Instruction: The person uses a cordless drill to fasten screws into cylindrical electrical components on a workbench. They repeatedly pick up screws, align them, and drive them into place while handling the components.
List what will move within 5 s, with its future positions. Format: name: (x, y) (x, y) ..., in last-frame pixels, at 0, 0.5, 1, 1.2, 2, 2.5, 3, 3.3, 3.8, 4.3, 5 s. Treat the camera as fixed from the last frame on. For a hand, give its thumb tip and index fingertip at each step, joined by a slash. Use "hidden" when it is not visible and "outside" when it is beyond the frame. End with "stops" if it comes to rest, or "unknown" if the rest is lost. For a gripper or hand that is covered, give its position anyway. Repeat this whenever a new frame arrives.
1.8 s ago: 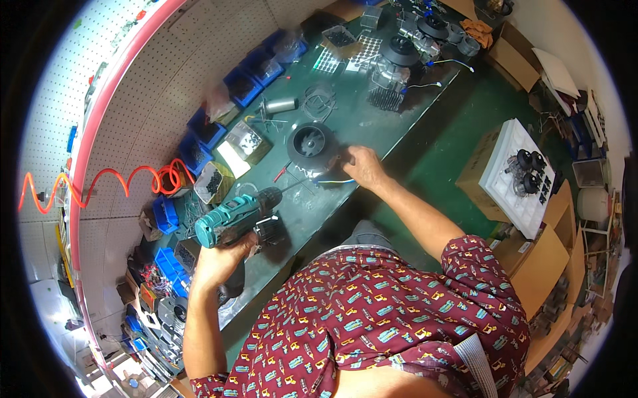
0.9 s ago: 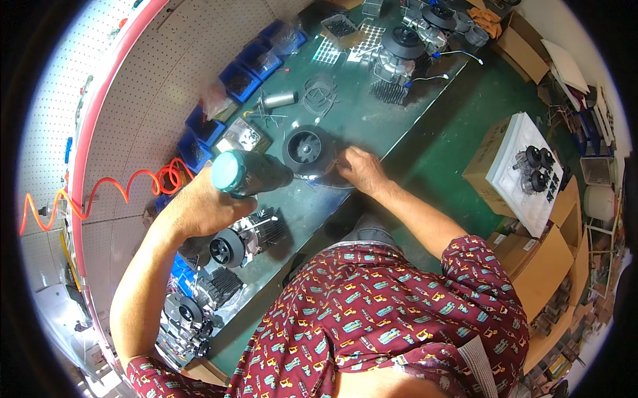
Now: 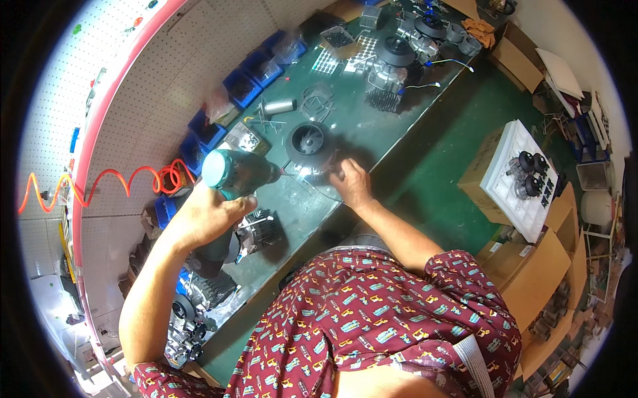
teal cordless drill: (237, 173) (239, 212) (247, 218) (248, 216) (261, 201) (272, 196) (312, 166) (314, 151) (324, 145) (231, 192) (243, 244)
motor assembly with black fan: (313, 151) (313, 151) (313, 151) (313, 151) (318, 151) (317, 153) (321, 145) (322, 149) (323, 157) (325, 165) (325, 165)
left hand: (252, 205)/(247, 181) (266, 236)/(258, 216) (273, 243)/(265, 224) (275, 240)/(267, 224) (283, 228)/(286, 198) (289, 221)/(293, 197) (295, 190)/(287, 180) (295, 182)/(299, 164) (305, 177)/(303, 158) (264, 208)/(253, 187) (267, 250)/(257, 234)
right hand: (334, 176)/(341, 170) (352, 173)/(348, 167) (346, 168)/(344, 166) (344, 165)/(339, 165) (334, 175)/(346, 151) (322, 176)/(336, 151) (324, 175)/(337, 149) (322, 177)/(332, 148) (323, 177)/(327, 148) (373, 139)/(368, 135) (303, 133)/(301, 133)

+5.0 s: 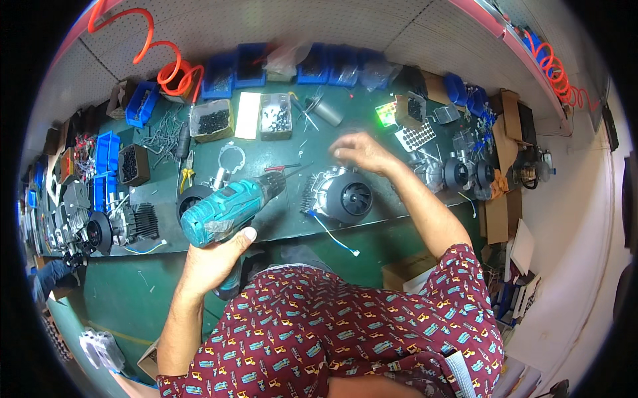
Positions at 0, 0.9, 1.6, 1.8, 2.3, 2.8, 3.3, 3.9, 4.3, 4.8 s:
teal cordless drill: (227, 209) (236, 214) (239, 218) (238, 216) (252, 212) (297, 176) (351, 162) (325, 128) (164, 231) (135, 262)
left hand: (252, 234)/(246, 209) (259, 239)/(254, 213) (262, 240)/(259, 211) (261, 239)/(257, 213) (273, 236)/(274, 209) (287, 208)/(282, 191) (313, 188)/(303, 178) (320, 184)/(326, 143) (189, 267)/(185, 235) (152, 290)/(151, 268)
right hand: (336, 154)/(332, 151) (329, 176)/(324, 175) (331, 177)/(328, 174) (327, 178)/(326, 171) (331, 167)/(336, 160) (329, 170)/(330, 165) (320, 167)/(321, 165) (362, 144)/(360, 152) (310, 243)/(305, 241) (268, 232)/(269, 228)

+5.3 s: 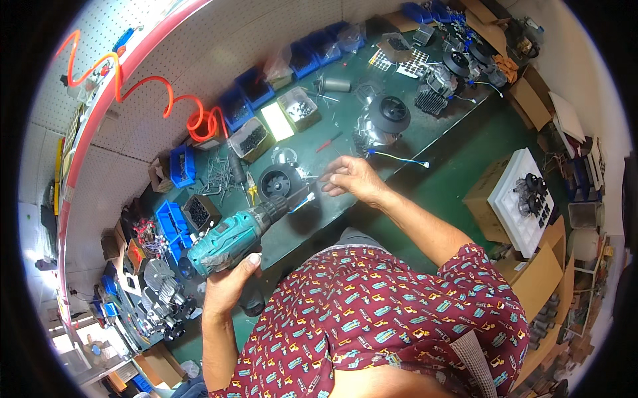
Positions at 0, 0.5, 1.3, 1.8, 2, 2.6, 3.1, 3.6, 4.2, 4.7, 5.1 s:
teal cordless drill: (229, 242) (218, 224) (228, 154) (242, 151) (242, 153) (250, 152) (177, 256) (185, 330) (169, 345) (167, 338) (161, 333)
left hand: (258, 258)/(251, 242) (245, 243)/(239, 230) (241, 184)/(241, 160) (247, 181)/(252, 156) (248, 181)/(252, 158) (251, 180)/(257, 158) (202, 246)/(192, 237) (195, 312)/(191, 306) (174, 335)/(176, 329) (173, 333)/(171, 325) (169, 330)/(167, 322)
right hand: (332, 177)/(326, 168) (328, 175)/(314, 174) (305, 169)/(291, 161) (296, 182)/(298, 176) (295, 182)/(296, 177) (296, 184)/(299, 177) (264, 148)/(260, 143) (216, 193)/(214, 192) (217, 226)/(211, 220) (209, 218)/(210, 213) (195, 198)/(192, 205)

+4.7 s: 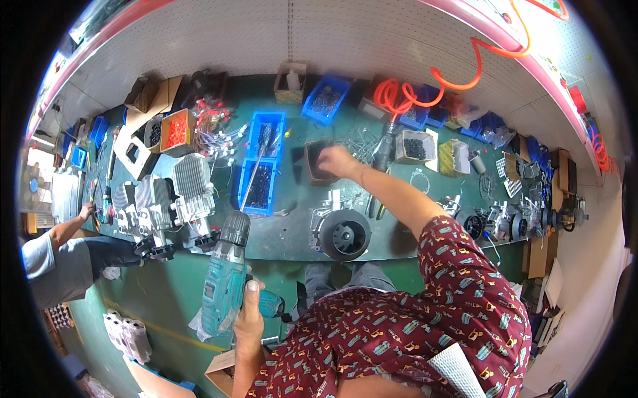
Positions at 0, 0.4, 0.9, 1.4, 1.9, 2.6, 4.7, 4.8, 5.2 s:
teal cordless drill: (225, 284) (225, 276) (247, 257) (324, 254) (353, 249) (357, 247) (454, 218) (451, 220) (430, 231)
handful of small black screws: hidden (329, 154) (369, 189) (403, 254) (404, 243) (403, 237) (430, 247) (431, 247) (434, 244)
left hand: (249, 284)/(242, 269) (250, 280)/(242, 264) (273, 273)/(266, 254) (334, 278)/(331, 261) (360, 274)/(355, 262) (359, 272)/(362, 258) (447, 254)/(446, 231) (445, 256)/(442, 233) (428, 262)/(426, 240)
right hand: (320, 167)/(323, 163) (338, 143)/(326, 146) (373, 185)/(369, 180) (397, 249)/(397, 246) (410, 235)/(406, 231) (410, 225)/(406, 225) (436, 241)/(433, 234) (437, 241)/(435, 234) (442, 235)/(436, 230)

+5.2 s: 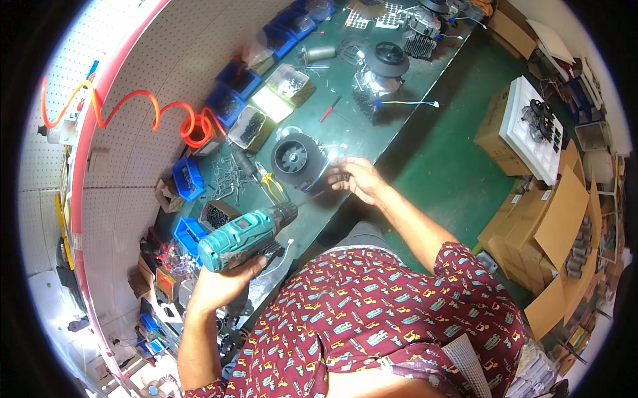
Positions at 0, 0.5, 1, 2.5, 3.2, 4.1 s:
teal cordless drill: (241, 238) (246, 229) (249, 225) (278, 163) (215, 180) (206, 285)
motor assembly with black fan: (299, 162) (299, 162) (299, 162) (310, 163) (287, 169) (287, 169)
handful of small black screws: (343, 176) (341, 175) hidden hidden hidden (298, 215)
left hand: (265, 261)/(256, 239) (273, 249)/(266, 225) (274, 246)/(269, 217) (269, 196)/(271, 173) (249, 213)/(241, 175) (226, 304)/(221, 283)
right hand: (340, 162)/(331, 165) (337, 165)/(327, 165) (329, 168)/(324, 170) (321, 180)/(322, 173) (333, 175)/(326, 170) (294, 198)/(289, 202)

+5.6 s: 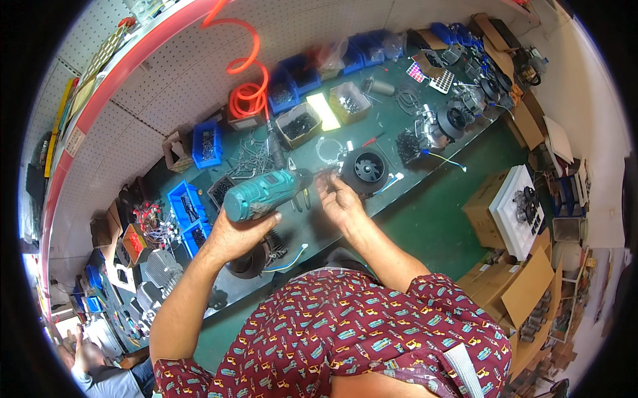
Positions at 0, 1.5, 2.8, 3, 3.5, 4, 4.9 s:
teal cordless drill: (263, 194) (343, 120) (177, 285) (178, 297) (188, 291) (212, 292) (216, 301)
left hand: (278, 220)/(273, 195) (319, 156)/(319, 140) (201, 308)/(194, 284) (198, 318)/(192, 298) (203, 313)/(199, 293) (220, 312)/(214, 297) (216, 322)/(214, 302)
right hand: (333, 174)/(331, 171) (364, 194)/(368, 183) (287, 239)/(287, 237) (277, 237)/(277, 230) (274, 243)/(277, 232) (273, 247)/(274, 240) (272, 252)/(273, 246)

